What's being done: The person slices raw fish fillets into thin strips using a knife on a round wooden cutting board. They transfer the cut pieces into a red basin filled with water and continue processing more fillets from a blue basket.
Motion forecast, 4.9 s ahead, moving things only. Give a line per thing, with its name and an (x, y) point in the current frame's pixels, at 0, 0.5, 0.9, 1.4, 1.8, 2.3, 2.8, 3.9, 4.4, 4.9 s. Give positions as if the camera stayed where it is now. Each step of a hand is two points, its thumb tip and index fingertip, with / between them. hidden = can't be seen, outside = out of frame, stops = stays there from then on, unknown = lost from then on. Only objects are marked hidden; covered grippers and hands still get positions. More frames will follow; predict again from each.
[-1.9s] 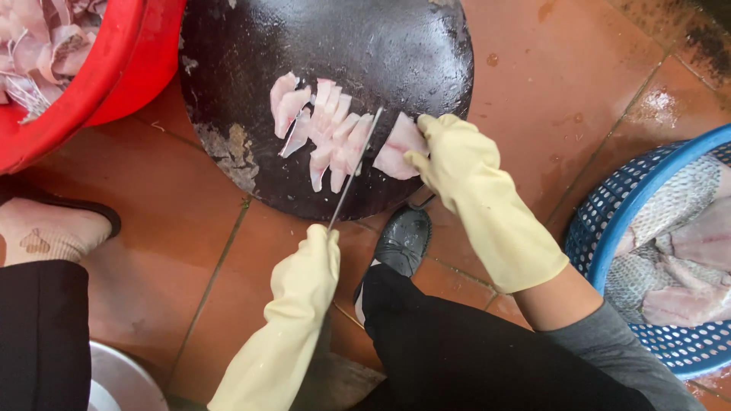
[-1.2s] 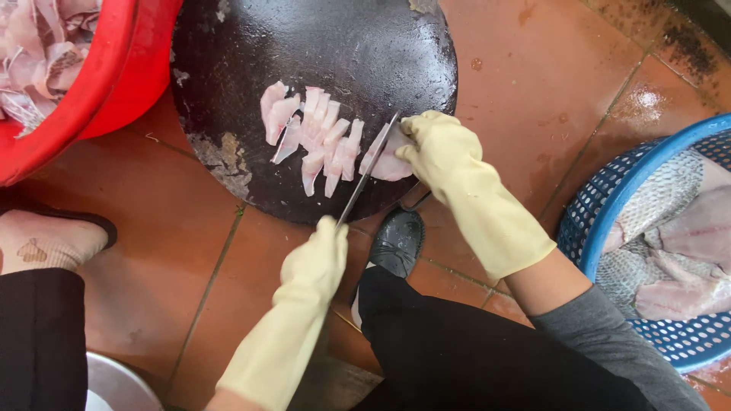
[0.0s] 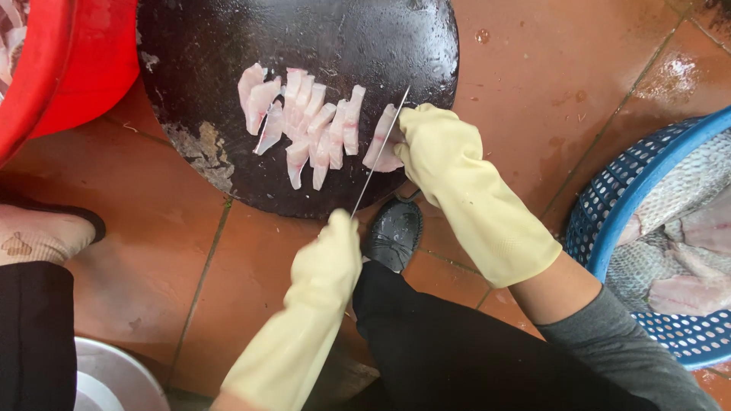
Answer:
steel cleaver: (378, 156) (354, 169) (385, 160) (368, 184) (241, 112) (319, 108) (319, 41) outside outside outside
bunch of thin fish strips: (302, 122) (302, 122) (302, 122) (302, 122) (316, 125) (332, 129) (345, 78) hidden hidden hidden
small pink fish chunk: (386, 142) (390, 144) (390, 142) (388, 148) (373, 135) hidden hidden hidden hidden hidden
large fish fillet: hidden hidden hidden hidden hidden hidden hidden hidden (727, 244) (370, 2)
left hand: (353, 228)/(339, 228) (333, 236)/(319, 238) (360, 228)/(347, 229) (338, 244)/(331, 244) (255, 201)/(241, 184) (336, 189)/(316, 166) (327, 169)/(315, 136) outside outside outside
right hand: (393, 152)/(412, 137) (404, 151)/(412, 124) (413, 148)/(421, 130) (399, 162)/(410, 135) (358, 151)/(361, 126) (301, 133)/(315, 73) (290, 75)/(325, 4) unknown

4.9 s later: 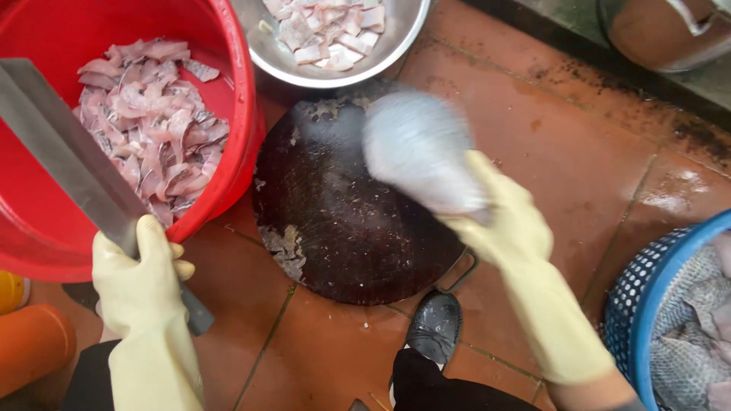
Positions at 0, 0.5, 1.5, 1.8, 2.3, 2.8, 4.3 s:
steel cleaver: (74, 158) (70, 152) (83, 158) (281, 196) (307, 237) (272, 231) (377, 166)
large fish fillet: (420, 154) (352, 193) (351, 227) (371, 224) (381, 229) (375, 228) (368, 199)
left hand: (148, 225)/(146, 237) (147, 224)/(146, 237) (149, 230)/(151, 234) (307, 270)/(301, 268) (324, 298)/(328, 305) (294, 301)/(293, 295) (362, 223)/(351, 226)
right hand: (445, 220)/(472, 164) (358, 207)/(366, 155) (388, 190)/(407, 174) (422, 199)/(450, 196) (416, 205)/(433, 166) (315, 240)/(324, 207) (385, 192)/(392, 183)

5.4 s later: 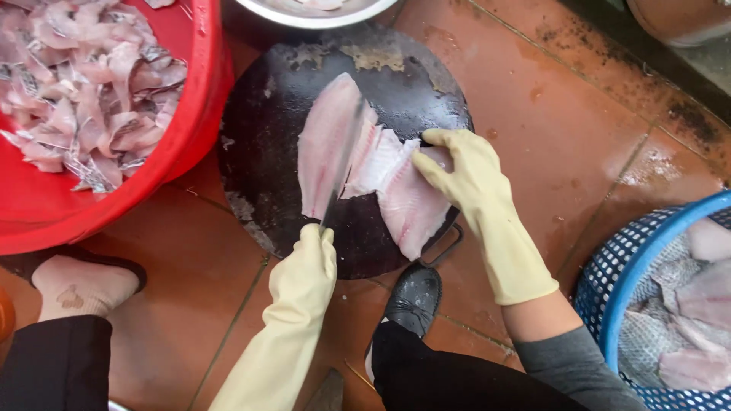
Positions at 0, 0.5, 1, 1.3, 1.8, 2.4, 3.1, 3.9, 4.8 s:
steel cleaver: (343, 166) (385, 156) (353, 197) (372, 206) (310, 160) (370, 179) (421, 151) (344, 207) (327, 210)
large fish fillet: (371, 162) (366, 160) (333, 142) stops
half fish fillet: hidden hidden (412, 198) (419, 193) (410, 176) (409, 182) (427, 175) (465, 186) hidden
left hand: (330, 240)/(315, 242) (358, 217)/(346, 214) (325, 268)/(320, 263) (333, 257)/(321, 256) (303, 242)/(290, 246) (337, 249)/(329, 246) (361, 194)/(351, 192) (268, 276)/(268, 261) (306, 258)/(291, 262)
right hand: (410, 158)/(422, 135) (407, 159)/(416, 153) (426, 161)/(447, 136) (436, 178)/(455, 160) (395, 170)/(422, 143) (440, 169)/(467, 169) (426, 175)/(442, 170) (480, 180)/(481, 168) (423, 145)/(438, 120)

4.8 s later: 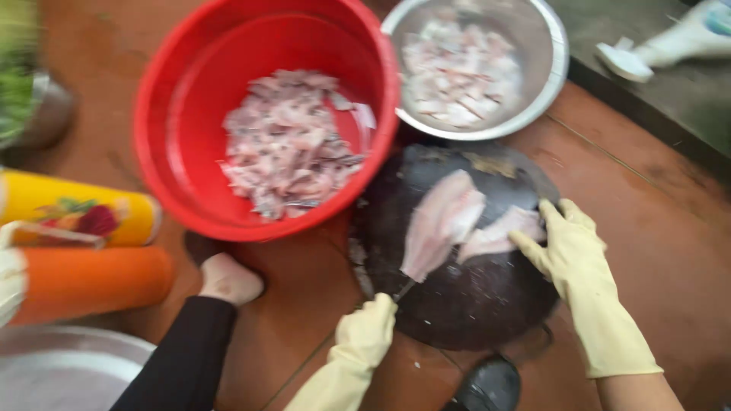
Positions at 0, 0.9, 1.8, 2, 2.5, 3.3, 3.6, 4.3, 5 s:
steel cleaver: (420, 272) (453, 257) (464, 265) (480, 278) (475, 275) (509, 269) (434, 263) (493, 289) (360, 146)
pale fish belly strip: (500, 234) (500, 262) (498, 261) (497, 262) (495, 265) (492, 259) (481, 238) (517, 281) (369, 132)
left hand: (393, 308)/(380, 307) (378, 314)/(393, 292) (428, 314)/(416, 313) (442, 307)/(429, 309) (465, 293)/(458, 291) (471, 304)/(462, 304) (416, 323)/(406, 323) (477, 338)/(467, 349) (374, 239)/(369, 247)
right hand: (522, 234)/(538, 218) (524, 273)/(534, 264) (541, 280)/(544, 269) (518, 275)/(523, 264) (523, 289)/(527, 275) (518, 290)/(522, 284) (467, 241)/(488, 230) (524, 272)/(525, 283) (385, 142)/(400, 104)

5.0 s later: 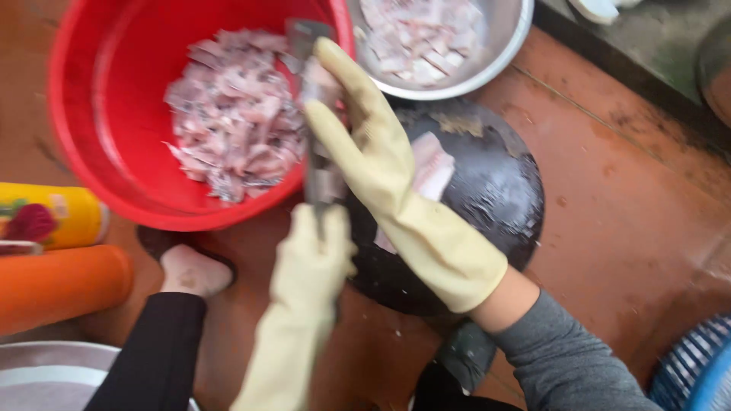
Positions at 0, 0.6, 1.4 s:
steel cleaver: (313, 114) (151, 122) (239, 102)
large fish fillet: (425, 174) (406, 197) (427, 204)
left hand: (338, 218)/(334, 227) (185, 195)/(195, 205) (265, 203)/(256, 206)
right hand: (336, 107)/(348, 59) (430, 175)/(445, 176) (522, 212)/(522, 197)

